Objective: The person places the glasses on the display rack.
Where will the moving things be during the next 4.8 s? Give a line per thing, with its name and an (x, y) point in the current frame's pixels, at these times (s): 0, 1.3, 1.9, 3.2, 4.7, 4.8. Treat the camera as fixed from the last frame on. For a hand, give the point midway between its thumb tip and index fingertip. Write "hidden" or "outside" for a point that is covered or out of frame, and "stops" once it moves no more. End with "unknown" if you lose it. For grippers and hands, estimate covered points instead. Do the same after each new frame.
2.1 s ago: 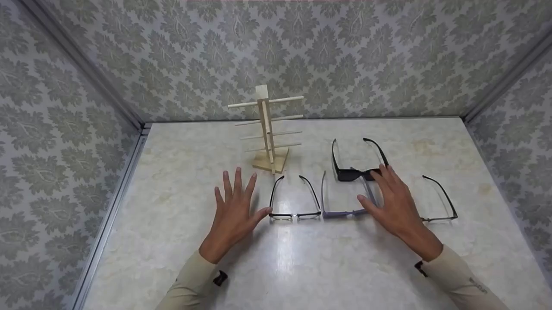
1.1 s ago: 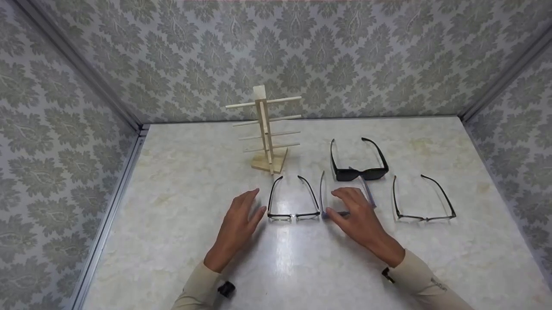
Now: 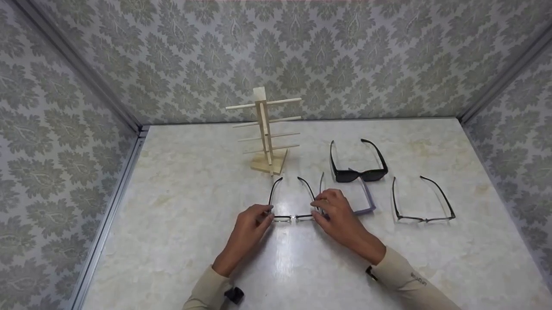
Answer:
black half-rim eyeglasses: (293, 216) (289, 210) (283, 203) (274, 176) (271, 171) (271, 171)
left hand: (269, 209) (264, 209) (258, 204) (247, 168) (245, 164) (244, 164)
right hand: (306, 207) (304, 202) (299, 192) (290, 164) (285, 160) (285, 159)

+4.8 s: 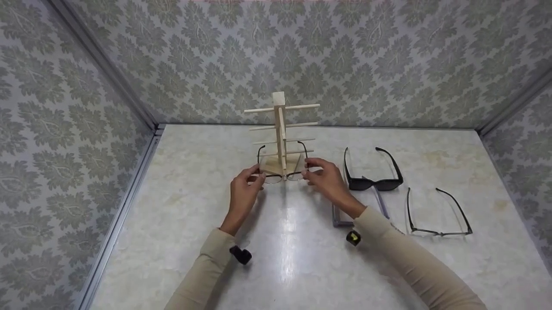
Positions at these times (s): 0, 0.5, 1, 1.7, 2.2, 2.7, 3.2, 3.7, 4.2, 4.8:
purple-framed sunglasses: (355, 222) (355, 222) (355, 222) (355, 222) (355, 222) (355, 222) (355, 222) (361, 224) (362, 227) (365, 238)
left hand: (258, 167) (254, 176) (263, 189) (290, 200) (307, 203) (317, 205) (327, 209) (331, 212) (333, 215) (334, 222)
right hand: (299, 164) (315, 167) (333, 177) (359, 189) (378, 196) (384, 204) (375, 208) (373, 211) (374, 216) (377, 226)

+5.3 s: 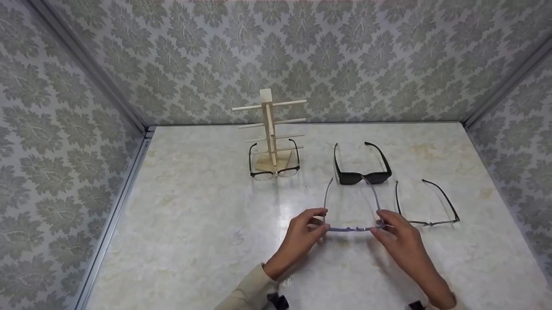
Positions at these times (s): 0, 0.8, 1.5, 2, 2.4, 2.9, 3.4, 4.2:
purple-framed sunglasses: (353, 229) (329, 218) (308, 205) (293, 198) (285, 191) (279, 183) (277, 175) (274, 163)
left hand: (323, 216) (301, 205) (280, 193) (265, 188) (256, 180) (250, 172) (248, 164) (246, 152)
right hand: (367, 219) (345, 207) (326, 194) (311, 185) (303, 178) (297, 170) (295, 161) (292, 150)

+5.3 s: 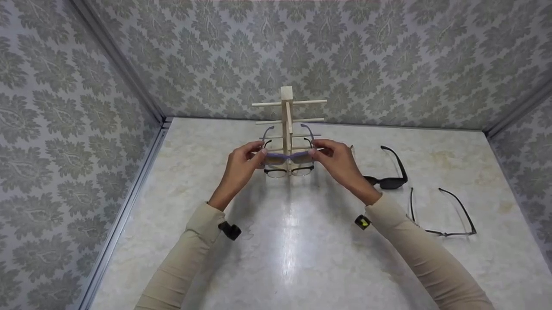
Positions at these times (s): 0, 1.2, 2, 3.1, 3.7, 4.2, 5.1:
left hand: (261, 144) (252, 151) (279, 183) (325, 199) (348, 202) (378, 215) (406, 220)
right hand: (304, 145) (318, 151) (344, 174) (406, 187) (438, 195) (451, 206) (454, 214)

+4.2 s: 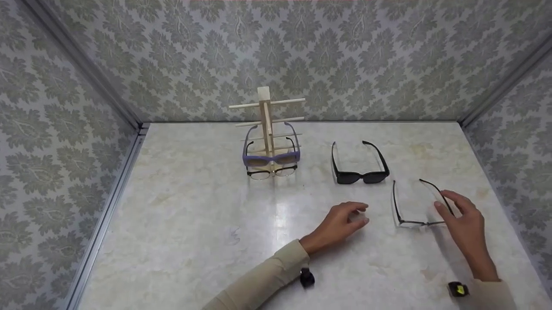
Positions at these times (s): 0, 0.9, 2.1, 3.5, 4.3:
thin dark-framed eyeglasses: (426, 223) (426, 223) (422, 220) (374, 205) (349, 198)
left hand: (363, 210) (390, 213) (398, 213) (348, 192) (320, 185)
right hand: (432, 196) (435, 203) (438, 204) (392, 192) (365, 186)

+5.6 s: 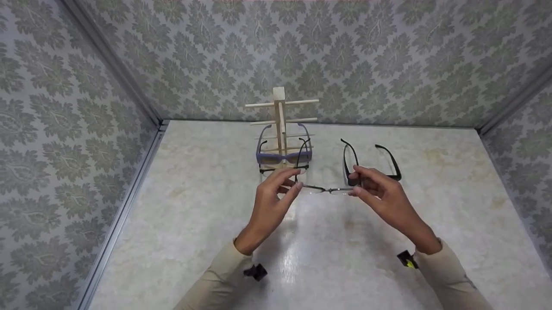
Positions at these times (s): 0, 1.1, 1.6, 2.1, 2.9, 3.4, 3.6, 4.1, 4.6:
thin dark-framed eyeglasses: (327, 189) (298, 178) (290, 169) (285, 157) (282, 143) stops
left hand: (297, 176) (265, 167) (258, 157) (255, 146) (252, 133) (252, 132) (253, 132) (252, 132) (246, 147)
right hand: (348, 177) (319, 163) (311, 154) (307, 143) (303, 131) (302, 129) (302, 129) (303, 129) (321, 136)

